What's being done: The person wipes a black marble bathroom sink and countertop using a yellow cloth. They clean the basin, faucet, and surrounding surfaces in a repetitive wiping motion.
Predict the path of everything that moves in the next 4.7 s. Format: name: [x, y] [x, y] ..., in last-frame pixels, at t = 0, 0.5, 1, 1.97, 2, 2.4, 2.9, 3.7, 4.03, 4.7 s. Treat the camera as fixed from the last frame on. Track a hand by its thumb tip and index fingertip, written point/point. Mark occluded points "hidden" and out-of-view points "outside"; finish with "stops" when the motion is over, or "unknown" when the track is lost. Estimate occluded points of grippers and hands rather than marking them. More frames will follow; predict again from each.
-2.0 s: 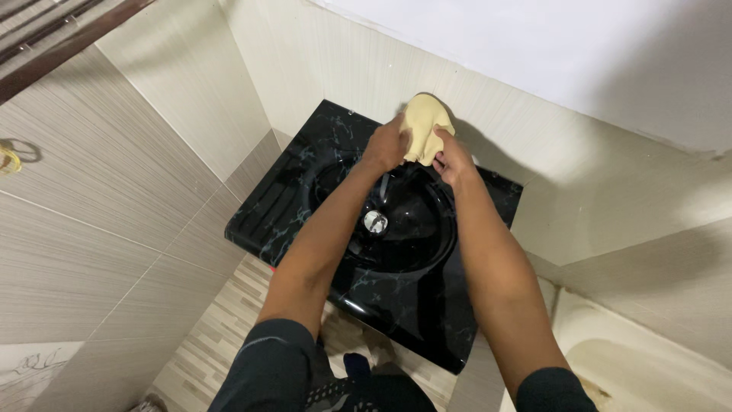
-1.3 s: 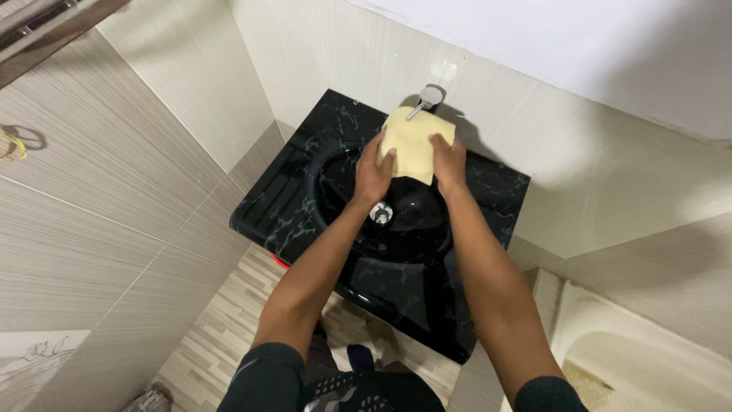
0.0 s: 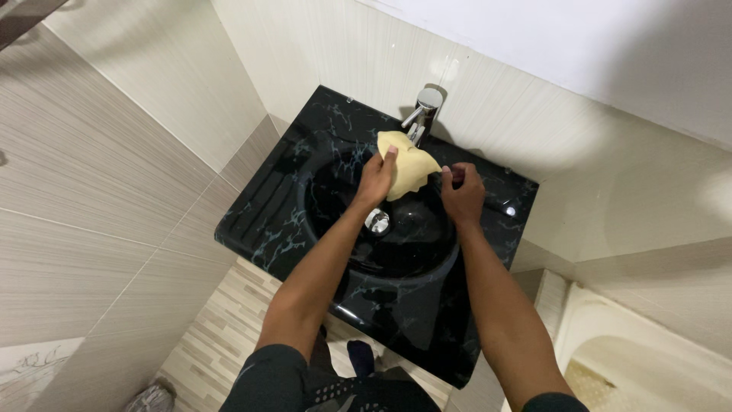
yellow cloth: [406, 164] [383, 119] [404, 117] [338, 124] [338, 124] [348, 155] [325, 154] [378, 138] [364, 201] [320, 132]
left hand: [392, 147]/[394, 155] [369, 104]/[383, 103] [403, 105]/[410, 114] [357, 152]/[361, 122] [356, 152]/[360, 122] [355, 189]/[366, 163] [320, 145]/[319, 138] [390, 170]/[400, 147] [370, 182]/[368, 177] [332, 156]/[338, 130]
right hand: [445, 168]/[455, 169] [444, 168]/[455, 168] [446, 169]/[455, 170] [446, 169]/[455, 171] [446, 169]/[455, 171] [447, 169]/[456, 172] [448, 167]/[458, 171] [444, 166]/[454, 167] [412, 193]/[417, 161] [410, 198]/[414, 164]

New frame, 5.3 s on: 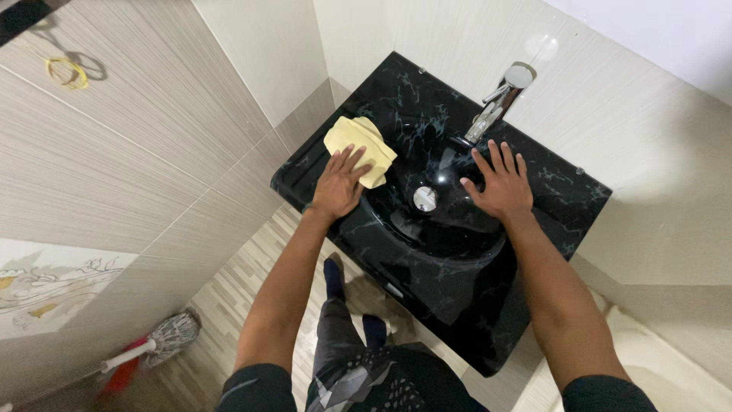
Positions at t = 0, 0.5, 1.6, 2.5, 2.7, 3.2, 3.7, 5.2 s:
yellow cloth: [360, 149] [357, 182] [329, 93] [377, 197] [418, 140] [373, 143] [384, 202] [409, 201]
left hand: [360, 185]/[370, 165] [362, 211]/[364, 185] [331, 194]/[319, 171] [331, 196]/[311, 169] [333, 198]/[315, 170] [335, 199]/[332, 172] [338, 195]/[334, 172] [376, 209]/[347, 141]
right hand: [463, 181]/[474, 149] [375, 223]/[386, 174] [338, 127]/[333, 100] [390, 202]/[387, 190] [424, 155]/[428, 136] [369, 178]/[365, 154] [406, 206]/[398, 194] [430, 184]/[421, 184]

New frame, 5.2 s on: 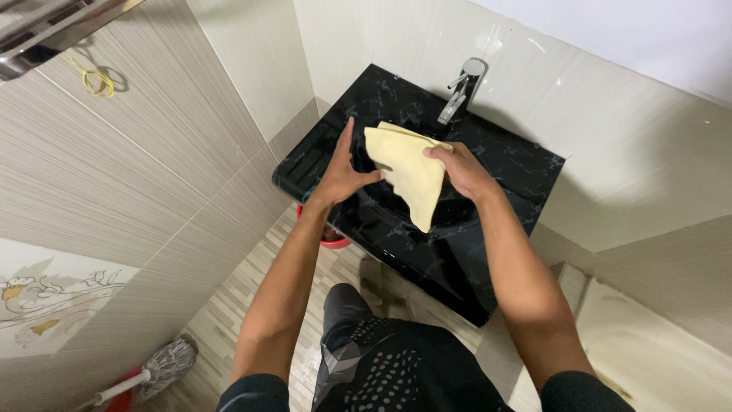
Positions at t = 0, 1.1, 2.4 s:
yellow cloth: [409, 169] [374, 210] [330, 121]
left hand: [383, 175]/[353, 122] [363, 185]/[344, 180] [303, 116]/[306, 114]
right hand: [425, 149]/[417, 156] [392, 188]/[398, 180] [337, 91]/[338, 90]

